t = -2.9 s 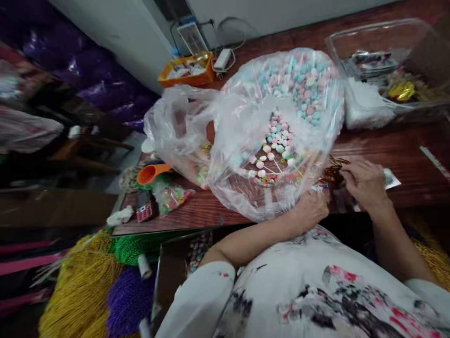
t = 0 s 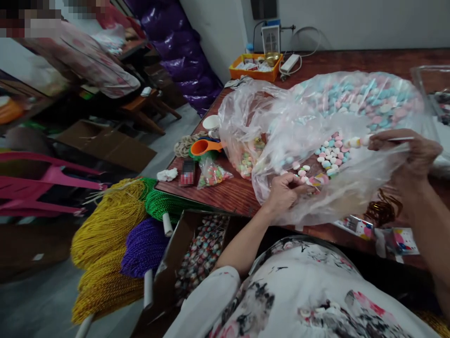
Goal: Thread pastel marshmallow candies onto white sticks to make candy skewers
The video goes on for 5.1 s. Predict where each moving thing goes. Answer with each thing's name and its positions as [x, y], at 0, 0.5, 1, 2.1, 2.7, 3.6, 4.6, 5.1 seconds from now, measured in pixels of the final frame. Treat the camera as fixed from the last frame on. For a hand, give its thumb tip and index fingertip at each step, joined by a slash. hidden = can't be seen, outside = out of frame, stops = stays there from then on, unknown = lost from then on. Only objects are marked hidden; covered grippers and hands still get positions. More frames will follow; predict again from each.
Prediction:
marshmallow skewer with yellow and red jellies: [360, 142] hidden hidden [346, 193] [341, 190] [335, 198] [337, 207] [335, 204]
clear candy wrapper with colorful label: [316, 181] [334, 196] [332, 198] [330, 203] [329, 198] [329, 204] [330, 209] [332, 205]
left hand: [316, 189]/[302, 190] [336, 206]/[315, 202] [331, 209]/[316, 206] [351, 231]/[341, 210] [348, 217]/[334, 199] [353, 230]/[348, 197] [357, 239]/[339, 223] [357, 227]/[341, 212]

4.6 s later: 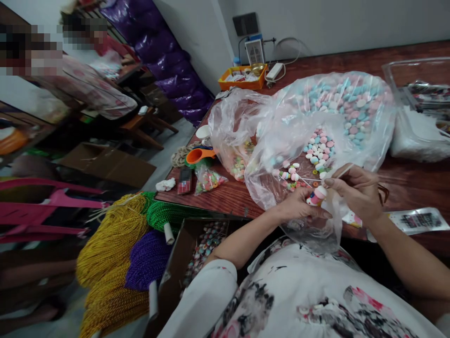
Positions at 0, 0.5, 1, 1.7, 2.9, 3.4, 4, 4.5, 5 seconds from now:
marshmallow skewer with yellow and red jellies: [318, 195] [317, 193] [310, 197] [306, 198] [298, 195] [315, 218] [323, 210] [328, 204] [334, 198]
clear candy wrapper with colorful label: [314, 199] [315, 195] [309, 198] [306, 198] [298, 195] [315, 218] [323, 210] [328, 204] [334, 198]
gold twist tie: hidden hidden hidden hidden hidden hidden hidden [373, 182] [370, 192]
left hand: [336, 222]/[324, 211] [337, 212]/[325, 201] [311, 195]/[315, 194] [316, 182]/[309, 196] [313, 187]/[307, 195] [333, 206]/[321, 212] [332, 210]/[329, 219] [338, 204]/[334, 210] [352, 199]/[349, 201]
right hand: [324, 180]/[333, 183] [318, 179]/[320, 181] [322, 177]/[323, 177] [315, 184]/[315, 190] [332, 184]/[324, 176] [347, 211]/[332, 201] [373, 188]/[368, 189] [379, 184]/[373, 186] [377, 195]/[377, 186]

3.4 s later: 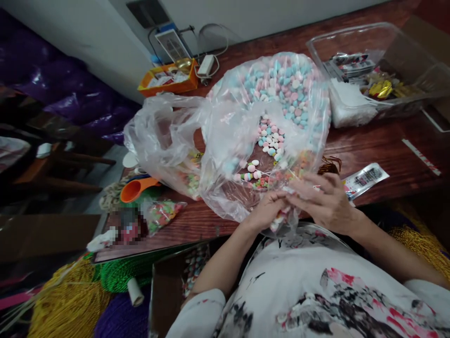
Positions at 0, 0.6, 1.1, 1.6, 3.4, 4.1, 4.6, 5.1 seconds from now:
marshmallow skewer with yellow and red jellies: [281, 218] [288, 204] [289, 198] [291, 191] [279, 192] [272, 235] [269, 184] [244, 201]
clear candy wrapper with colorful label: [281, 218] [288, 204] [289, 198] [291, 191] [279, 192] [272, 235] [269, 184] [244, 201]
gold twist tie: hidden hidden [326, 158] [322, 172] hidden hidden hidden hidden
left hand: [292, 200]/[286, 208] [295, 202]/[296, 211] [297, 195]/[297, 202] [305, 188]/[305, 189] [286, 194]/[285, 204] [282, 244]/[283, 237] [283, 200]/[281, 201] [243, 222]/[252, 208]
right hand: [306, 199]/[290, 195] [324, 167]/[321, 168] [331, 159]/[328, 162] [328, 174]/[326, 165] unknown

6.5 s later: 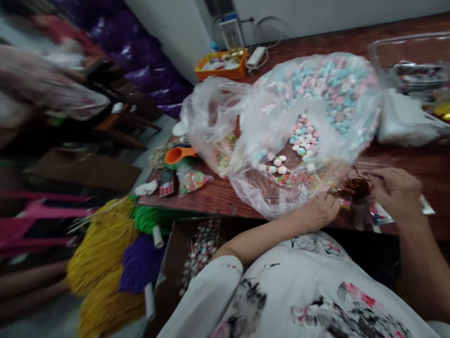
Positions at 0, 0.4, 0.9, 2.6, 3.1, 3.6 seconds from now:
clear candy wrapper with colorful label: [342, 203] [334, 200] [334, 199] [326, 198] [322, 189] [316, 181]
left hand: [334, 208]/[332, 205] [330, 208]/[329, 209] [329, 213]/[329, 210] [326, 203]/[314, 202] [320, 200]/[305, 199] [314, 187]/[300, 189]
right hand: [367, 176]/[361, 172] [287, 164]/[288, 167] unknown

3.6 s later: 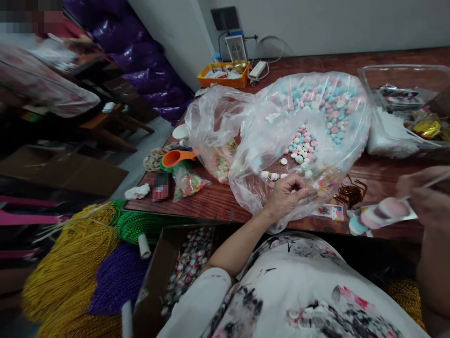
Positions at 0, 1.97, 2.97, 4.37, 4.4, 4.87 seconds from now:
marshmallow skewer with dark purple jellies: [378, 214] [342, 188] [333, 199] [313, 188] stops
clear candy wrapper with colorful label: [321, 186] [320, 196] [312, 204] [300, 194] [299, 194] [303, 193]
left hand: [318, 192]/[303, 194] [317, 207]/[306, 206] [307, 200]/[296, 200] [318, 215]/[319, 196] [318, 212]/[318, 194] [321, 213]/[320, 185]
right hand: [403, 191]/[401, 179] [370, 175]/[381, 171] [365, 187]/[369, 184] [328, 179]/[339, 180] [327, 179]/[338, 180] [324, 172]/[332, 173]

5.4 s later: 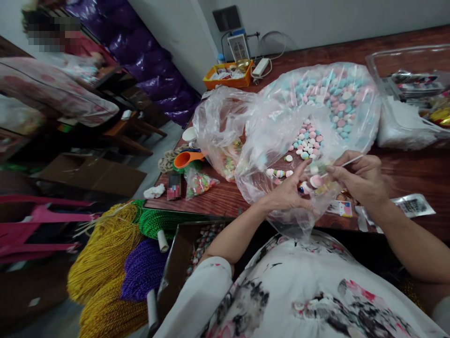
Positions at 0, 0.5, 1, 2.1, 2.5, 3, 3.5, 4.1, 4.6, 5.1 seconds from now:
marshmallow skewer with dark purple jellies: [314, 183] [309, 187] [310, 183] [320, 196] [322, 200] [319, 188] [311, 185] [315, 187] [322, 177] [311, 180]
clear candy wrapper with colorful label: [306, 190] [304, 192] [300, 187] [307, 199] [311, 205] [311, 196] [306, 192] [310, 192] [308, 188] [300, 186]
left hand: [321, 215]/[318, 163] [323, 214]/[315, 201] [320, 202]/[311, 190] [315, 213]/[309, 206] [326, 238]/[311, 222] [331, 215]/[328, 197] [326, 206]/[321, 188] [331, 209]/[328, 174] [307, 199]/[318, 167] [314, 203]/[309, 194]
right hand: [322, 170]/[334, 173] [317, 171]/[325, 173] [328, 174]/[331, 179] [353, 192]/[353, 185] [348, 190]/[345, 186] [334, 171]/[332, 172] [329, 174]/[328, 174] [327, 180]/[327, 179] [345, 158]/[345, 160] [333, 166]/[335, 168]

